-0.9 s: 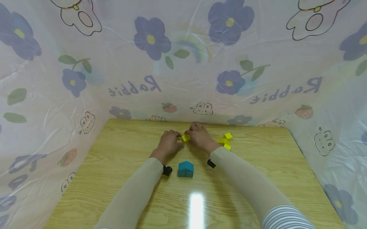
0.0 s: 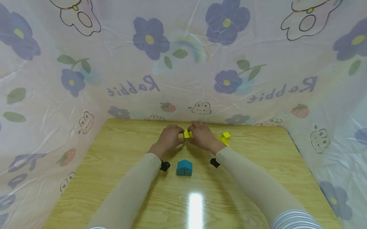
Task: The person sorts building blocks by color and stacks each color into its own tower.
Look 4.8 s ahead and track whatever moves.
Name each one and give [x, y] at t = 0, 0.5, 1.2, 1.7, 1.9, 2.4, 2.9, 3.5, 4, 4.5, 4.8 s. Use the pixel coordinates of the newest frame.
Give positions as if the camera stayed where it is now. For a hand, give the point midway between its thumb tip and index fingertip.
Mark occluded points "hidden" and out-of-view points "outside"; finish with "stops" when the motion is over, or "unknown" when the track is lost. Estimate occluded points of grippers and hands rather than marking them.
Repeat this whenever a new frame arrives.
yellow cube: [187, 135] [203, 141] [219, 177] [203, 187] [201, 187] stops
left hand: [186, 137] [201, 143] [216, 178] [201, 188] [199, 188] stops
right hand: [190, 136] [208, 142] [223, 179] [209, 190] [206, 189] [206, 189] [206, 189] [205, 190] [217, 170] [232, 149] [230, 148]

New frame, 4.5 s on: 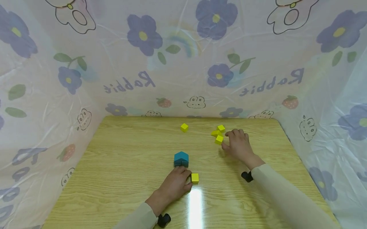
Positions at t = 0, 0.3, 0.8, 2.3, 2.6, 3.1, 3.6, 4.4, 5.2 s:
yellow cube: [220, 139] [219, 139] [216, 144] [198, 178] stops
right hand: [226, 141] [224, 140] [222, 146] [202, 180] [202, 180] [202, 179] [201, 179] [198, 131] [187, 129]

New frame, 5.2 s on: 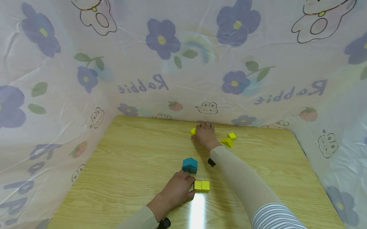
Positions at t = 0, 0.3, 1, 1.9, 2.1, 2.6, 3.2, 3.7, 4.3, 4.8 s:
yellow cube: [193, 132] [194, 132] [207, 146] [201, 180] stops
right hand: [197, 134] [198, 133] [210, 147] [206, 183] [206, 184] [204, 185] [204, 185] [204, 185] [210, 171] [227, 153]

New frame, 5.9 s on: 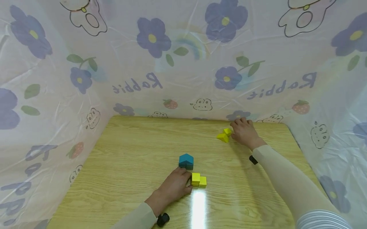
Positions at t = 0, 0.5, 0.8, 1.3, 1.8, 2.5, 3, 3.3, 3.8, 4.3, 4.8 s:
yellow cube: [228, 132] [227, 132] [228, 131] [233, 133] [235, 137] [221, 154] [210, 174] [206, 178] [204, 179] stops
right hand: [234, 131] [232, 132] [232, 133] [238, 135] [239, 138] [225, 157] [214, 175] [211, 179] stops

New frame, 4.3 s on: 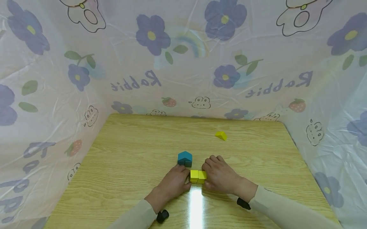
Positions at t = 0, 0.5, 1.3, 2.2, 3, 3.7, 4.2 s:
yellow triangular block: [221, 135] [221, 135] [221, 135] [220, 134] [218, 137] [209, 149] [198, 169]
right hand: [207, 177] [207, 177] [223, 141] [225, 135] [223, 138] [214, 151] [203, 170]

